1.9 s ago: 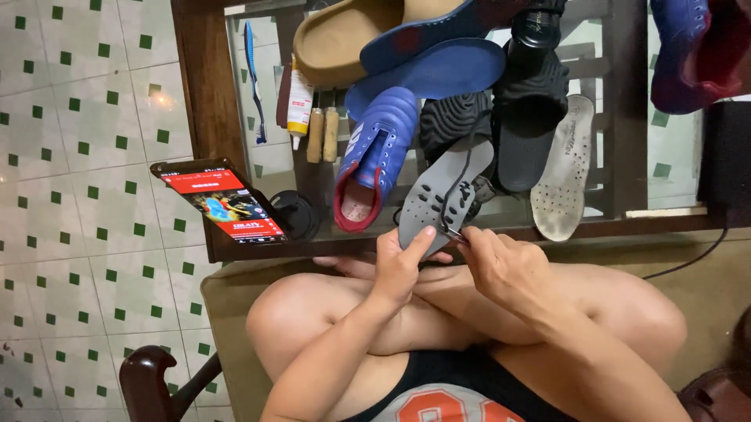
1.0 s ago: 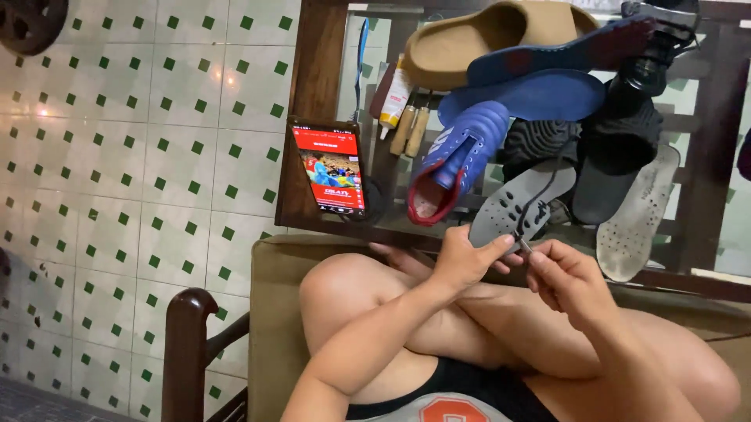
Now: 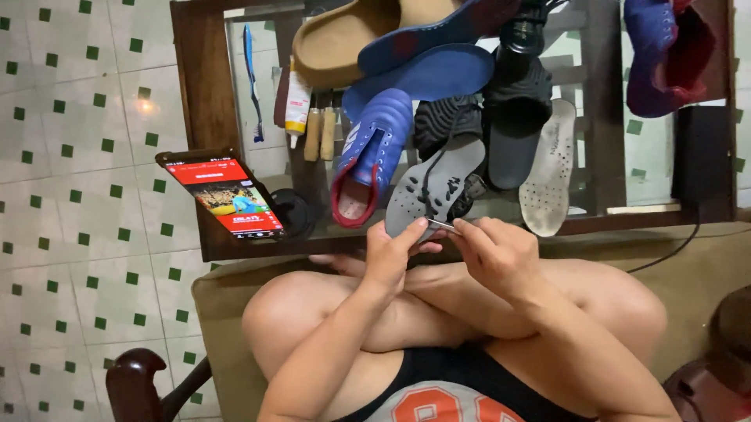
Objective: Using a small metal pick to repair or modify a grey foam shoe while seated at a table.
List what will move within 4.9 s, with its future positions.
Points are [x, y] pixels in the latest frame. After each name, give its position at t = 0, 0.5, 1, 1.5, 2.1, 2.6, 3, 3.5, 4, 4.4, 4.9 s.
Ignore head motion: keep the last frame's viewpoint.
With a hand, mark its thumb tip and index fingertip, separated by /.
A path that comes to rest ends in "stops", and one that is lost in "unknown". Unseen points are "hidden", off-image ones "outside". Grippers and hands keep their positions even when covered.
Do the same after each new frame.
right hand: [456, 231]/[458, 226] [464, 231]/[453, 222] [454, 222]/[459, 225] [456, 228]/[462, 223] [453, 227]/[457, 223] [459, 231]/[453, 233] [463, 221]/[463, 220] [464, 219]/[463, 225] [463, 221]/[464, 227] [473, 220]/[460, 222] [471, 222]/[458, 224]

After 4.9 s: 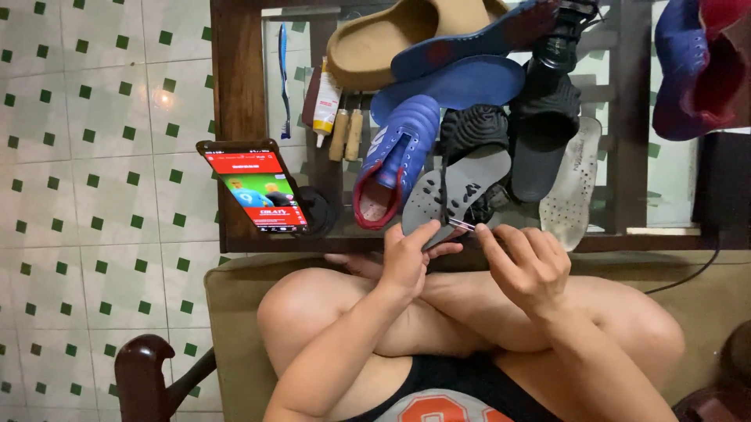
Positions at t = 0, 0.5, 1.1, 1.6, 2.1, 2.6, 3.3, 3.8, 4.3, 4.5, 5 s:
grey perforated foam insole: [453, 192] [454, 193] [456, 191] [458, 193] [459, 192] [458, 197] [467, 200] stops
small metal pick tool: [462, 225] [465, 225] [462, 224] [466, 227] [471, 233] [473, 232] [498, 219] [492, 216] stops
left hand: [440, 214]/[438, 216] [440, 216]/[438, 215] [447, 215]/[446, 216] [448, 219]/[449, 219] [448, 219]/[452, 220] [449, 220]/[453, 221] [359, 239]/[344, 229] [282, 215]/[218, 184] [288, 212]/[218, 186] [288, 212]/[218, 185] [220, 224]/[186, 206]
right hand: [497, 231]/[483, 233] [502, 235]/[485, 231] [495, 237]/[479, 230] [485, 234]/[481, 232] [487, 241]/[475, 240] [486, 240]/[476, 233] [485, 232]/[491, 247] [480, 229]/[487, 246] stops

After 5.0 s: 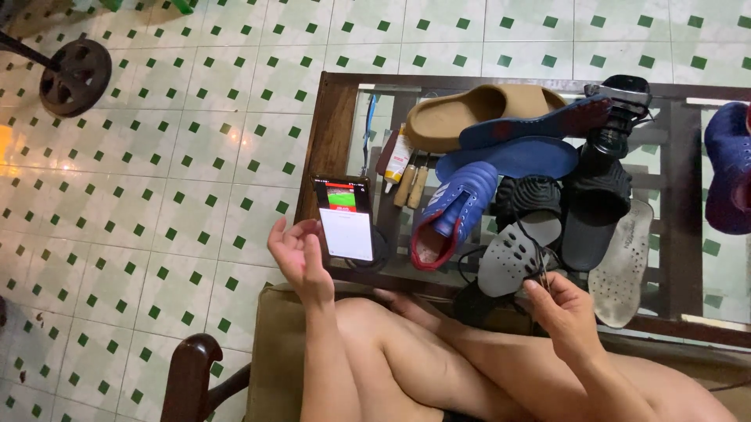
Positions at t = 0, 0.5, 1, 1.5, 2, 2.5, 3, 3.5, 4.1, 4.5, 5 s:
left hand: [310, 239]/[286, 221] [305, 242]/[302, 224] [300, 266]/[313, 208] [303, 263]/[319, 206] [310, 258]/[325, 206] stops

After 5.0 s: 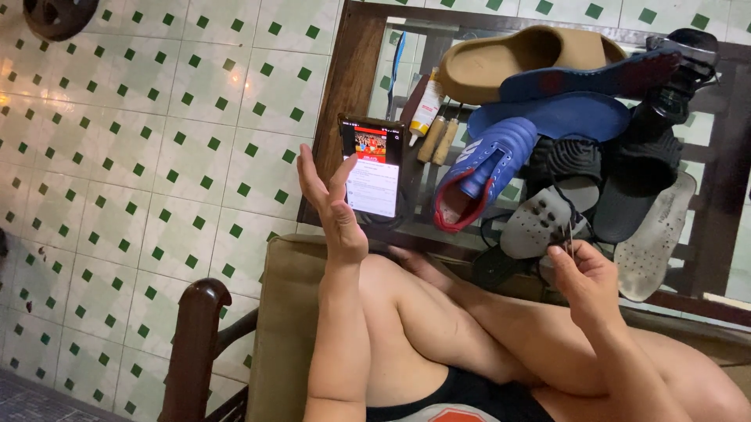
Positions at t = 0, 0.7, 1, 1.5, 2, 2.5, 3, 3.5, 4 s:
small metal pick tool: [569, 239] [567, 240] [566, 240] [564, 240] [562, 240] [561, 241] [560, 240] [558, 240] [554, 241]
left hand: [336, 206]/[354, 157] [333, 205]/[344, 160] [333, 186]/[325, 160] [357, 183]/[334, 161] [338, 186]/[331, 164] [342, 193]/[357, 160] [346, 194]/[360, 160] [337, 198]/[349, 163] [352, 194]/[359, 153]

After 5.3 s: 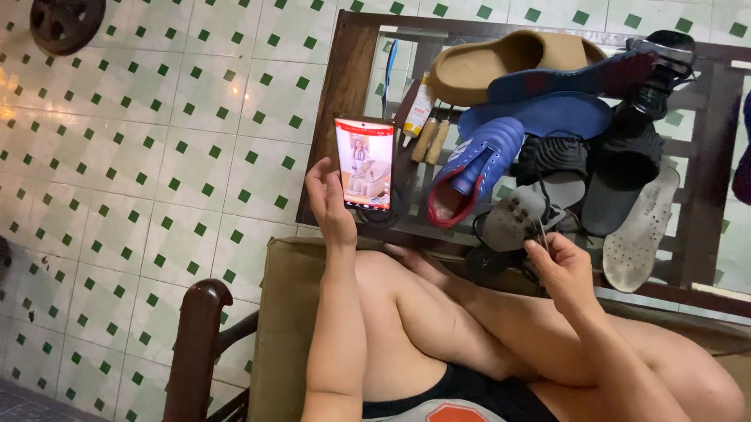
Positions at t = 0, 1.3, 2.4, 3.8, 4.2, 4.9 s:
grey perforated foam insole: [528, 212] [520, 224] [520, 229] [536, 203] stops
small metal pick tool: [542, 234] [523, 251] [526, 256] [565, 224] stops
left hand: [336, 176]/[332, 159] [347, 200]/[320, 182] [311, 196]/[298, 185] [477, 219]/[481, 218] [341, 178]/[318, 142] [352, 163]/[343, 151]
right hand: [530, 243]/[531, 253] [517, 257]/[516, 260] [515, 260]/[513, 265] [548, 224]/[547, 232] stops

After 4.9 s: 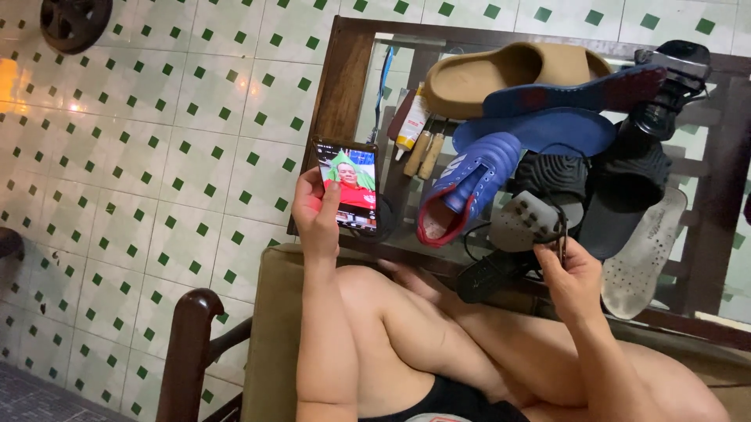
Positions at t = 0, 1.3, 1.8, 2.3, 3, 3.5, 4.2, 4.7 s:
left hand: [337, 185]/[328, 173] [337, 210]/[331, 173] [337, 206]/[330, 176] [337, 199]/[329, 174] [326, 180]/[330, 174] [316, 184]/[328, 173] [307, 182]/[325, 170] [339, 206]/[330, 173]

